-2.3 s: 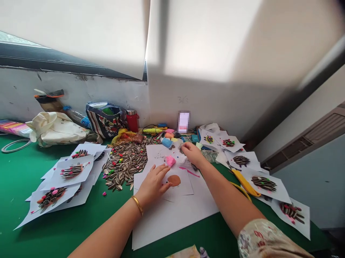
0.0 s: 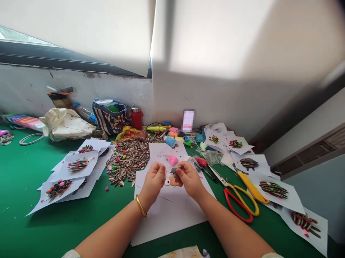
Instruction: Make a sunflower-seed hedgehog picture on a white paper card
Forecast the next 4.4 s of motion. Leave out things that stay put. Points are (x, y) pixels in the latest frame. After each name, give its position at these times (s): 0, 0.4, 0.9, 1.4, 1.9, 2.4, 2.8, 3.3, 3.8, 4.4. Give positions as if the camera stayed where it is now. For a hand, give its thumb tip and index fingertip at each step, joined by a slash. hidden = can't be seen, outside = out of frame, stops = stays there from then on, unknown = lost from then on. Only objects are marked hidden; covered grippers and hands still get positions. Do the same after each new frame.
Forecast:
small clear plastic bag of dark clay: (175, 171) (172, 165) (170, 171) (173, 170) (176, 172) (173, 173) (179, 168) (192, 158) (191, 164) (191, 164)
left hand: (165, 165)/(163, 173) (166, 166)/(164, 167) (166, 167)/(164, 172) (168, 168)/(166, 173) (174, 171)/(171, 175) (172, 172)/(169, 177) (169, 168)/(167, 170) (165, 169)/(166, 167) (173, 193)/(176, 173) (173, 193)/(173, 173)
right hand: (176, 169)/(177, 170) (176, 170)/(176, 164) (174, 175)/(173, 166) (174, 174)/(173, 165) (172, 179)/(171, 167) (172, 179)/(169, 173) (179, 169)/(176, 164) (196, 160)/(193, 153) (185, 174)/(178, 171) (187, 153)/(190, 152)

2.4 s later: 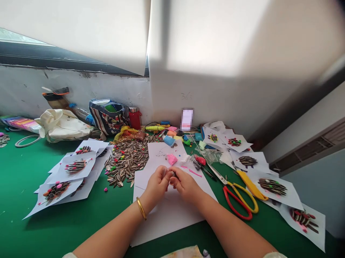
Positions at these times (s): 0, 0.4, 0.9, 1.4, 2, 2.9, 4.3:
white paper card with clay hedgehog: (172, 191) (172, 191) (172, 191) (174, 184) (172, 181) (170, 183) (170, 183)
small clear plastic bag of dark clay: (172, 173) (177, 168) (191, 157) (190, 163) (190, 163) (179, 168) (175, 174)
left hand: (171, 172)/(167, 177) (168, 168)/(166, 169) (163, 169)/(165, 166) (172, 193)/(175, 172) (172, 193)/(172, 172) (167, 169)/(163, 169) (172, 176)/(172, 176)
right hand: (170, 178)/(168, 172) (178, 168)/(175, 163) (195, 159)/(191, 152) (184, 173)/(177, 170) (185, 152)/(189, 151) (180, 171)/(177, 164) (176, 177)/(171, 174)

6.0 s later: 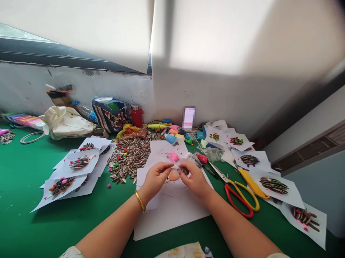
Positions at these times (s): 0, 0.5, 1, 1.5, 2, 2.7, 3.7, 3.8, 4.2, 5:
small clear plastic bag of dark clay: (181, 170) (179, 174) (188, 153) (189, 157) stops
small piece of dark clay: hidden hidden (170, 164) (174, 168) (177, 172) hidden hidden hidden hidden hidden
left hand: (172, 169)/(175, 165) (172, 174)/(176, 175) (170, 165)/(172, 161) (171, 167)/(169, 169) (172, 168)/(177, 173) (163, 172)/(169, 169) (165, 174)/(175, 168) stops
right hand: (182, 173)/(178, 168) (181, 176)/(175, 172) (190, 158)/(189, 149) (184, 168)/(179, 161) (182, 173)/(179, 172) (186, 171)/(182, 171) (191, 177)/(181, 167) (189, 177)/(179, 168) (193, 179)/(183, 171) (193, 178)/(183, 175)

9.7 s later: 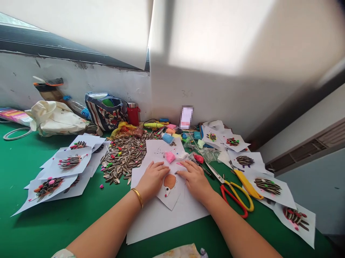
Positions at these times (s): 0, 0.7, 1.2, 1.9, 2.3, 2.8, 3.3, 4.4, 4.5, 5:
pink clay sculpting tool: (180, 164) (183, 164) (180, 172) (179, 172) (187, 168) hidden hidden hidden hidden hidden
left hand: (163, 175)/(171, 171) (163, 174)/(169, 171) (163, 174)/(169, 172) (164, 175)/(170, 174) (164, 174)/(169, 174) (165, 174)/(169, 174) (172, 176)/(173, 168) (164, 172)/(167, 172) stops
right hand: (187, 176)/(176, 172) (191, 167)/(191, 170) (187, 175)/(182, 173) (184, 177)/(180, 175) (194, 172)/(189, 171) (178, 173)/(176, 169) (176, 174)/(174, 173) (181, 172)/(178, 172) (180, 172)/(177, 173) (185, 177)/(175, 172)

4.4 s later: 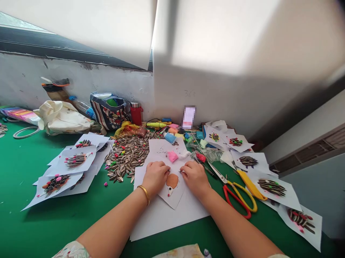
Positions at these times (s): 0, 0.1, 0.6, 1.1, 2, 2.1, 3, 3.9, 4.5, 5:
right hand: (184, 171)/(181, 171) (183, 172)/(180, 172) (188, 176)/(178, 172) (190, 177)/(179, 173) (188, 174)/(179, 164) (189, 172)/(181, 165) (182, 172)/(180, 171) (186, 175)/(178, 172) (182, 172)/(180, 172) (181, 179)/(180, 180)

